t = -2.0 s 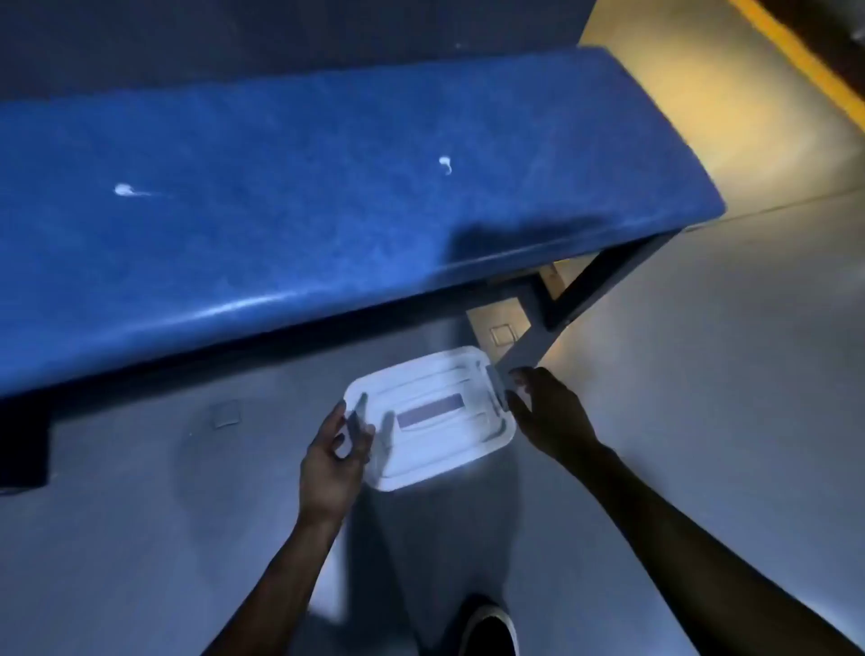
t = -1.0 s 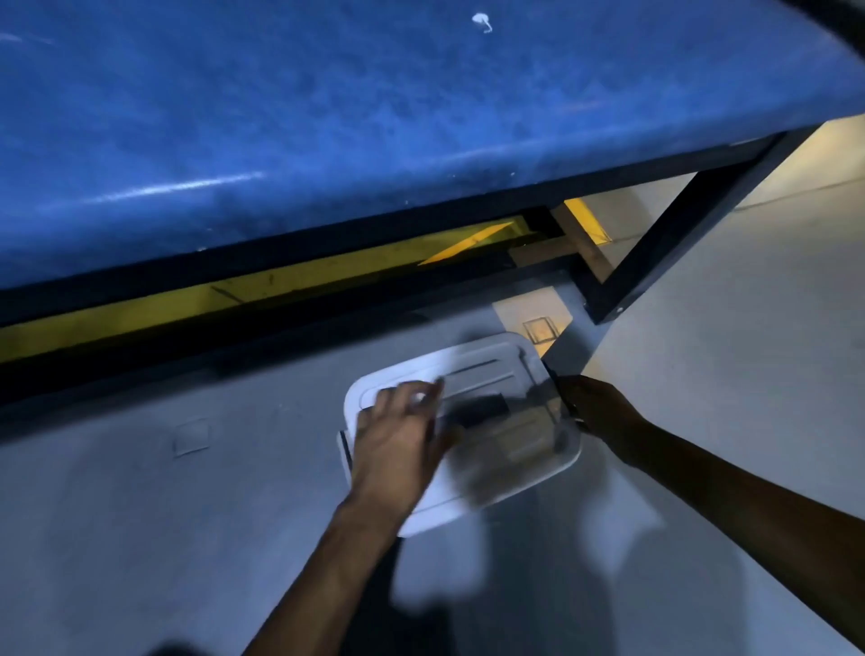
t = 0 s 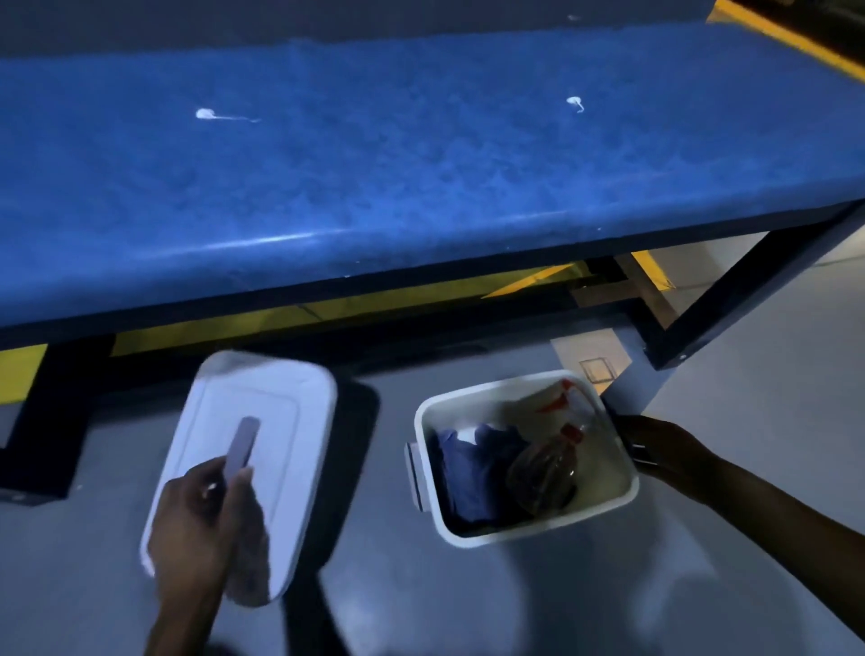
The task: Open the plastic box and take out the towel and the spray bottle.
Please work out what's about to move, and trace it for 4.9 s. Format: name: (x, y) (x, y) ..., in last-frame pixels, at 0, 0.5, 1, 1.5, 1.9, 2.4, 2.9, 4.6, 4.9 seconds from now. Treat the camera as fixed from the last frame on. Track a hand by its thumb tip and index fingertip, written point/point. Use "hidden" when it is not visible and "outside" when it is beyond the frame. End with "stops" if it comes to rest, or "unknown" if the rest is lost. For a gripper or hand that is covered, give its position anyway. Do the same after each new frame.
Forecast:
white plastic box lid with grey handle: (243, 467) (240, 532) stops
blue towel: (480, 473) (480, 473) (490, 473) (493, 470) (301, 452) (245, 516) (249, 519) (247, 515) (221, 519)
blue towel: hidden hidden hidden hidden (513, 481) (513, 481) (513, 481) (296, 578) (307, 544)
pink spray bottle with white and red nozzle: (547, 460) (547, 460) (546, 460) (546, 458) (484, 382) (361, 426) (369, 443) stops
left hand: (247, 470)/(236, 475) (259, 485)/(250, 480) (487, 509)/(476, 439) (471, 476)/(474, 437) (300, 453)/(293, 439) (237, 540)/(219, 540) (245, 508)/(224, 488) (270, 531)/(243, 519) (232, 536)/(205, 510)
right hand: (618, 426)/(607, 424) (647, 408)/(630, 412) (552, 439)/(552, 437) (541, 440)/(551, 443) (468, 420)/(476, 382) (330, 450)/(320, 400) (356, 524)/(352, 493) (262, 574)/(278, 525) outside

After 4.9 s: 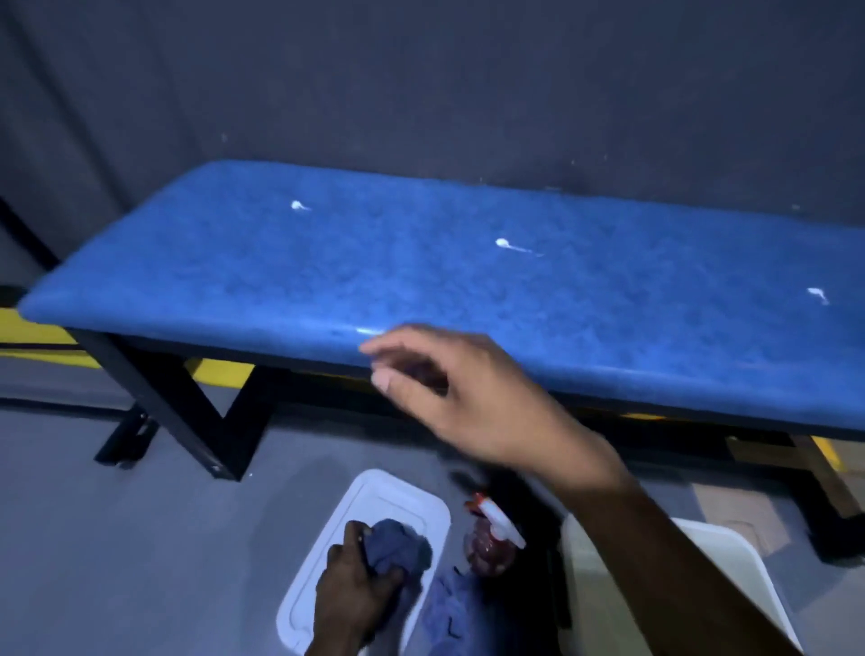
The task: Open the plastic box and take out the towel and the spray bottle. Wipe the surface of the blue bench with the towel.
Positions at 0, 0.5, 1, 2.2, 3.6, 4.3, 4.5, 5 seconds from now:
blue towel: (393, 557) (190, 247) (292, 188) (341, 179) (326, 190) (308, 220) (277, 238) (495, 207)
left hand: (402, 577)/(376, 542) (223, 252)/(182, 192) (315, 177)/(298, 158) (368, 187)/(363, 178) (352, 199)/(345, 191) (329, 235)/(337, 216) (295, 256)/(302, 245) (524, 213)/(521, 201)
right hand: (380, 374)/(368, 352) (375, 282)/(383, 244) (371, 281)/(382, 234) (371, 282)/(380, 237) (371, 282)/(381, 235) (373, 282)/(383, 243) (377, 286)/(387, 246) (595, 297)/(590, 255)

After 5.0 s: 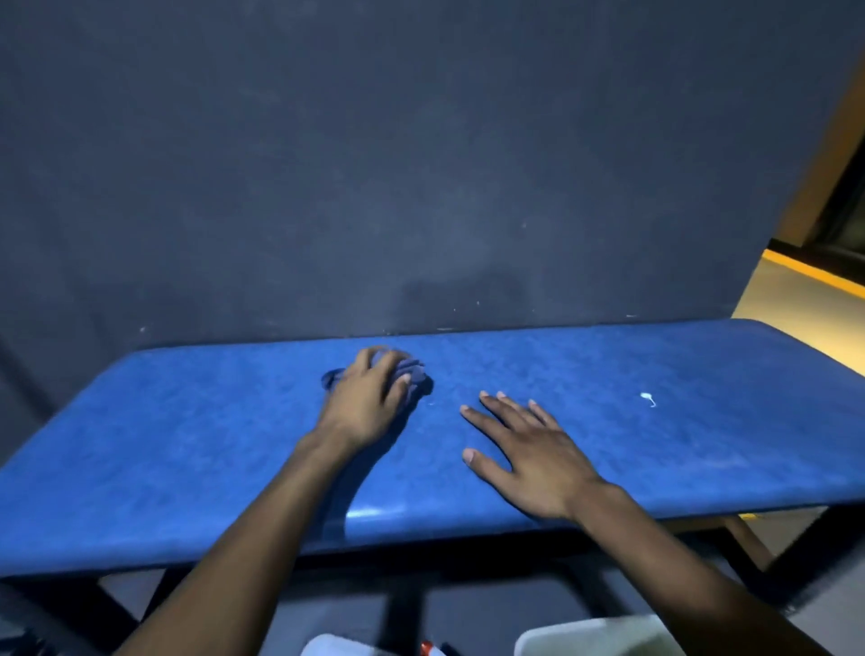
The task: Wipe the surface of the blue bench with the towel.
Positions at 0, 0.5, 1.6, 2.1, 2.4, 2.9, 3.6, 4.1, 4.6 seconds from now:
blue towel: (385, 375) (370, 371) (415, 381) (375, 376) (354, 384) (378, 391) (356, 364) (410, 422) (630, 361)
left hand: (408, 380)/(408, 363) (394, 378)/(394, 361) (438, 394)/(439, 376) (402, 383)/(396, 367) (381, 397)/(383, 376) (398, 403)/(398, 381) (384, 367)/(377, 349) (421, 426)/(425, 397) (655, 374)/(644, 330)
right hand: (469, 449)/(467, 402) (472, 450)/(468, 404) (475, 450)/(469, 407) (474, 450)/(469, 407) (474, 450)/(469, 406) (474, 449)/(470, 406) (473, 451)/(470, 408) (542, 451)/(533, 416) (709, 436)/(707, 407)

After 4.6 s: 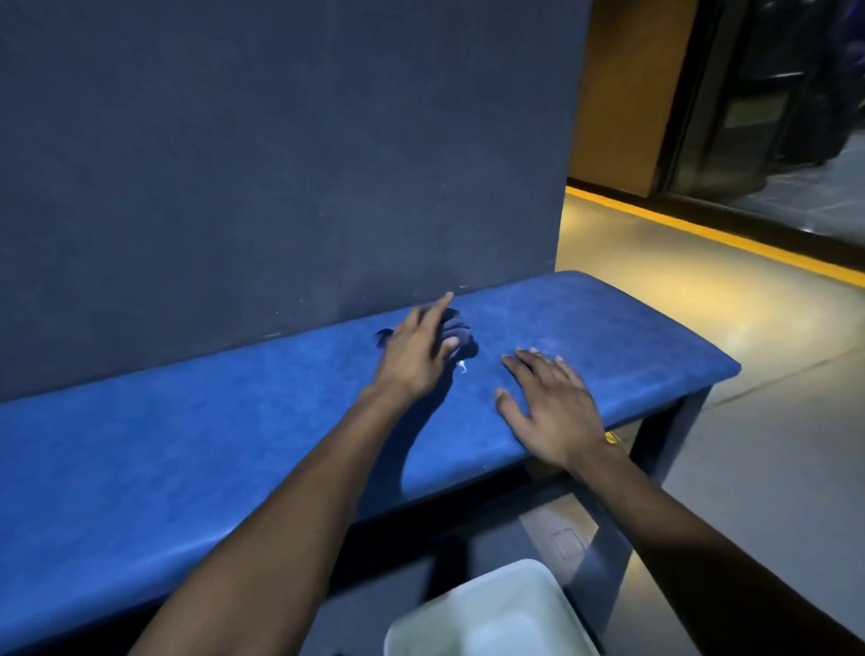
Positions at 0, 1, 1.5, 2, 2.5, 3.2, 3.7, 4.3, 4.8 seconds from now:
blue towel: (435, 334) (389, 375) (371, 400) (372, 414) (396, 416) (337, 427) (353, 406) (18, 628) outside
left hand: (455, 342)/(445, 301) (406, 392)/(411, 365) (391, 420)/(396, 386) (402, 437)/(407, 399) (431, 439)/(434, 405) (368, 452)/(371, 417) (390, 422)/(387, 384) (110, 596)/(62, 556) outside
right hand: (502, 391)/(511, 362) (508, 392)/(509, 361) (506, 391)/(509, 362) (506, 392)/(509, 364) (506, 393)/(507, 362) (506, 394)/(507, 363) (506, 392)/(507, 362) (266, 502)/(283, 446) (267, 490)/(280, 442)

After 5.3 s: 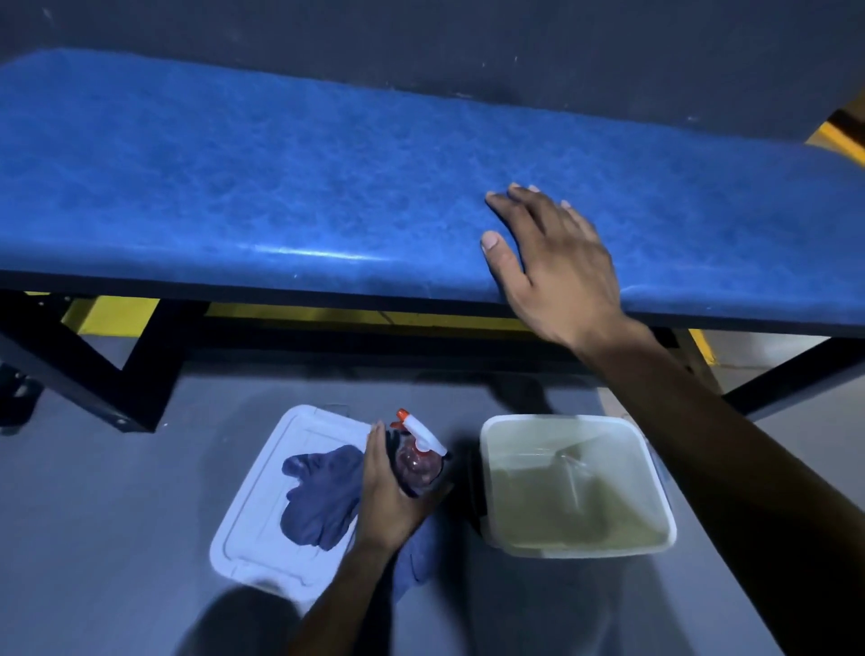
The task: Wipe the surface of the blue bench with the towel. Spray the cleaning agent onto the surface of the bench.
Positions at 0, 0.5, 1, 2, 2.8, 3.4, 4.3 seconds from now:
pink spray bottle with white and red nozzle: (419, 457) (403, 444) (445, 392) (387, 276) (691, 261) (706, 271) (658, 243)
left hand: (449, 479)/(399, 431) (405, 418)/(374, 408) (358, 229)/(429, 266) (381, 109)/(409, 158) (727, 123)/(688, 183) (734, 151)/(724, 192) (658, 92)/(610, 177)
right hand: (496, 234)/(501, 194) (496, 237)/(500, 200) (516, 242)/(514, 206) (533, 247)/(529, 202) (754, 232)/(756, 217) (746, 235)/(754, 212) (716, 231)/(744, 207)

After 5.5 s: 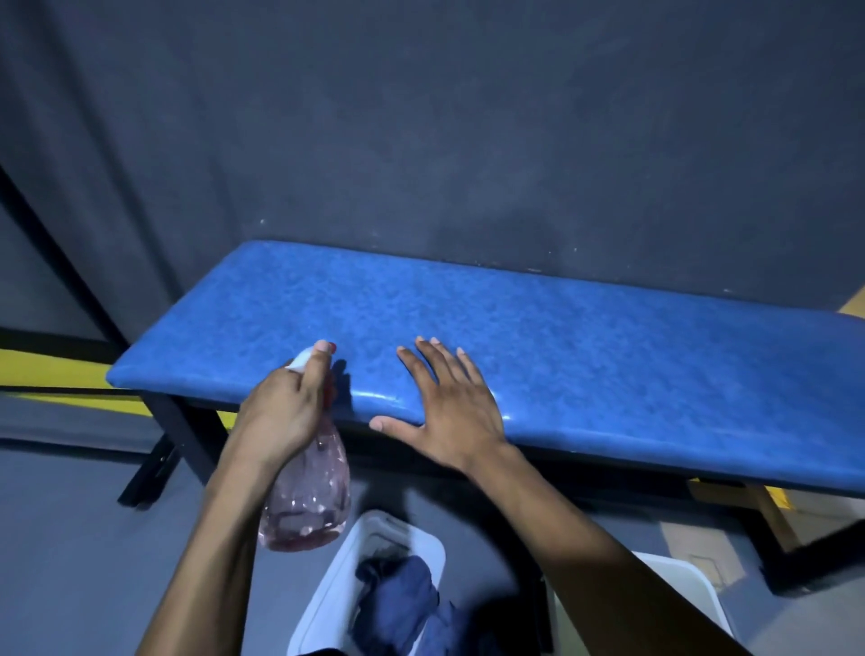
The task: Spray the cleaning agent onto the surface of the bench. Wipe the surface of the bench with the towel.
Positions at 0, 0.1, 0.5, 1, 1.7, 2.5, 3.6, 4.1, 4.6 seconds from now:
blue towel: (453, 633) (453, 633) (453, 633) (453, 633) (453, 633) outside (281, 316) (387, 318) (350, 282)
pink spray bottle with white and red nozzle: (307, 467) (308, 474) (279, 483) (356, 503) (475, 538) (471, 553) stops
left hand: (324, 339)/(341, 361) (323, 345)/(340, 360) (286, 357)/(299, 363) (370, 414)/(375, 394) (488, 520)/(487, 517) outside (303, 299)/(299, 288) (412, 323)/(409, 302) (382, 274)/(374, 263)
right hand: (376, 417)/(406, 344) (376, 416)/(406, 343) (378, 418)/(406, 344) (411, 420)/(426, 349) (502, 439)/(504, 373) (502, 438)/(503, 373) (437, 408)/(439, 355) stops

